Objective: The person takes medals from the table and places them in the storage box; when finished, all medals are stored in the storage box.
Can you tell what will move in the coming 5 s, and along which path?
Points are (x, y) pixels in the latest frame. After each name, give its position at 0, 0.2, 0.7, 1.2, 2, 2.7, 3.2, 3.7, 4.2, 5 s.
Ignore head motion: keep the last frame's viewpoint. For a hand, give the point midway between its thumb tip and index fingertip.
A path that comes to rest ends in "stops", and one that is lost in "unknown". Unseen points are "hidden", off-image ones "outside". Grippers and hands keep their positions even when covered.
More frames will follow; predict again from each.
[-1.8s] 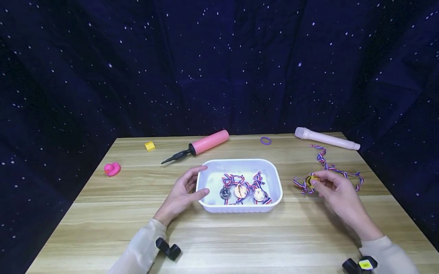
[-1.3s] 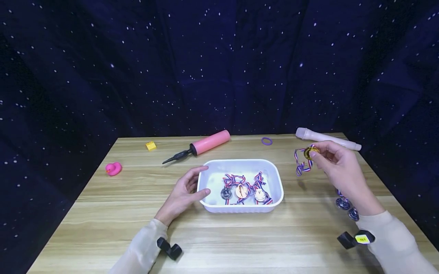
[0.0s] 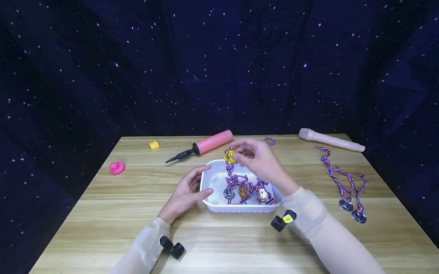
gold medal with striped ribbon: (230, 156) (226, 166) (223, 183) (223, 192) (224, 199) stops
right hand: (227, 152) (223, 160) (220, 180) (221, 187) (222, 173) (249, 140) (290, 130) (328, 140) (337, 163) (336, 194)

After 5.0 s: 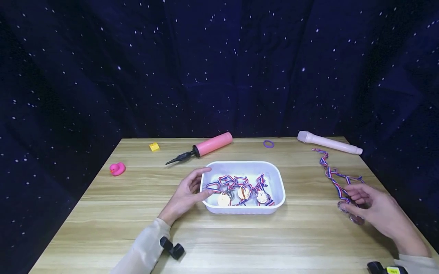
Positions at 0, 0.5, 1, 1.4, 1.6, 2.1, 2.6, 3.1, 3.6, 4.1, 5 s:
silver medal with striped ribbon: (344, 206) (344, 205) (343, 206) (337, 205) (336, 206) (335, 206) (336, 195) (334, 163) (325, 132) (300, 116) (262, 151)
right hand: (334, 196) (334, 203) (332, 205) (328, 203) (327, 203) (326, 201) (328, 188) (326, 159) (318, 128) (294, 112) (257, 146)

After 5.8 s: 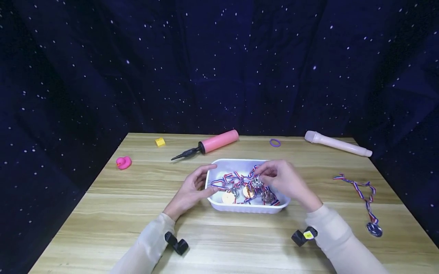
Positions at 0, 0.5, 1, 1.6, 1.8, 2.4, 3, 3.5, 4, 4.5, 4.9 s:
silver medal with striped ribbon: (257, 182) (258, 195) stops
right hand: (253, 176) (252, 182) (258, 168) (282, 148) (297, 146) (344, 163) (377, 197) (362, 215) (362, 222) (361, 221) (358, 216)

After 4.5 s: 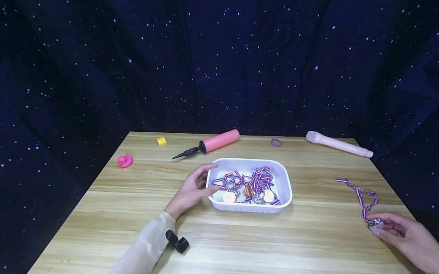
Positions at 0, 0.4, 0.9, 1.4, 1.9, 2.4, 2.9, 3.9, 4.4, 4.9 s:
silver medal with striped ribbon: (375, 223) (372, 221) (372, 216) (370, 204) (366, 180) (360, 160) (347, 141) (281, 136) (260, 144) (250, 155)
right hand: (362, 221) (359, 216) (357, 213) (355, 200) (351, 177) (345, 157) (333, 138) (271, 133) (252, 142) (245, 152)

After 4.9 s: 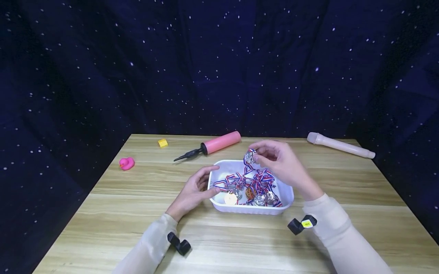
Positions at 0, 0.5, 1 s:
silver medal with striped ribbon: (251, 157) (248, 170) (247, 180)
right hand: (247, 154) (246, 166) (245, 179)

